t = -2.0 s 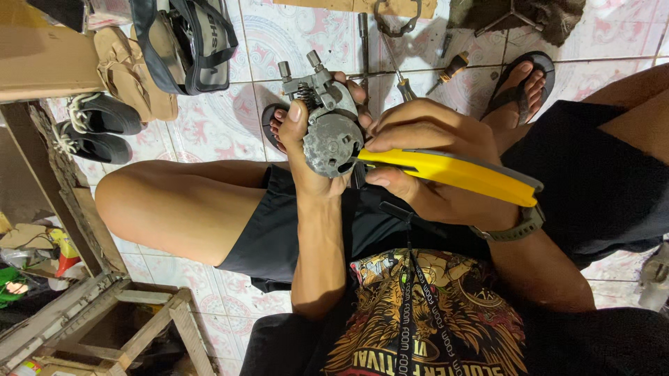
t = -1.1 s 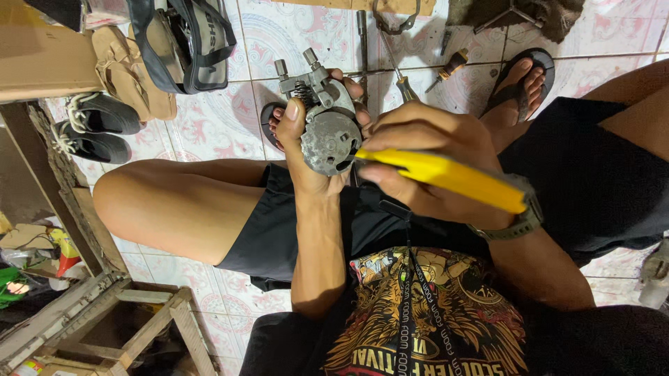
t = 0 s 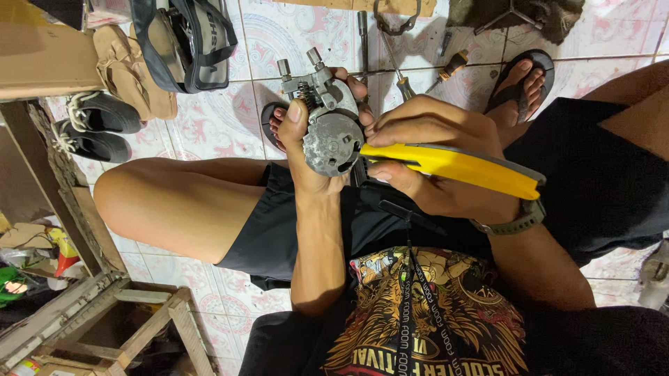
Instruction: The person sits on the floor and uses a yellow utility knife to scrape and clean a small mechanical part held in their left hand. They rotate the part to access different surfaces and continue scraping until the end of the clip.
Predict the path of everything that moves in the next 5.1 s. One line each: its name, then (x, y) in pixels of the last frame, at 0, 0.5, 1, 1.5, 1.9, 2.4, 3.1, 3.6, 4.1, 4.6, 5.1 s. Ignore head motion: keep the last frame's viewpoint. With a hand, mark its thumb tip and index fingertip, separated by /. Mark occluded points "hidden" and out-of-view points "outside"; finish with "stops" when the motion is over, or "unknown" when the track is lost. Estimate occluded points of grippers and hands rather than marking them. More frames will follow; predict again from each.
gray metal mechanical part with spring: (328, 123) (311, 93) (310, 132) (321, 128) (326, 123) (300, 96) (293, 115) (261, 107) (263, 92) (260, 78) (257, 78)
yellow utility knife: (453, 167) (544, 99) (475, 173) (461, 184) (487, 164) (544, 117) (489, 93) (408, 26) (362, 19) (375, 21) (375, 22)
left hand: (298, 105)/(342, 80) (333, 95)/(299, 64) (278, 117)/(326, 83) (292, 100)/(348, 86) (302, 94)/(360, 87) (323, 93)/(292, 69) (262, 98)/(280, 81) (231, 100)/(264, 82) (227, 82)/(257, 67) (228, 69)/(257, 51) (227, 69)/(254, 52)
right hand: (373, 168)/(368, 139) (465, 85)/(464, 74) (393, 170)/(395, 140) (382, 176)/(382, 146) (404, 151)/(413, 126) (474, 98)/(482, 85) (429, 91)/(450, 65) (389, 28)/(390, 29) (372, 19)/(373, 10) (379, 20)/(385, 17) (379, 21)/(386, 18)

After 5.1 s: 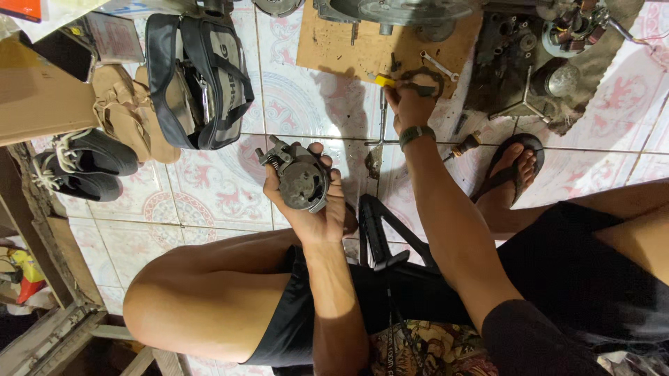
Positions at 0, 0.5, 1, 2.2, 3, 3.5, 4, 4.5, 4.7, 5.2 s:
gray metal mechanical part with spring: (299, 176) (299, 180) (298, 180) (207, 177) (256, 222) (267, 294) (275, 337) (284, 360) (290, 326) (297, 320)
yellow utility knife: (393, 84) (380, 79) (380, 80) (378, 110) (376, 169) outside outside outside outside outside
left hand: (269, 169)/(297, 149) (271, 170)/(299, 152) (270, 172)/(297, 154) (153, 169)/(211, 138) (203, 209)/(255, 173) (214, 285)/(277, 232) (225, 333)/(297, 271) (247, 359)/(303, 299) (247, 314)/(317, 267) (255, 307)/(322, 260)
right hand: (398, 85)/(403, 80) (386, 83)/(385, 71) (385, 94)/(378, 88) (377, 122)/(382, 109) (375, 163)/(390, 127) outside/(445, 334) outside outside outside outside/(400, 370)

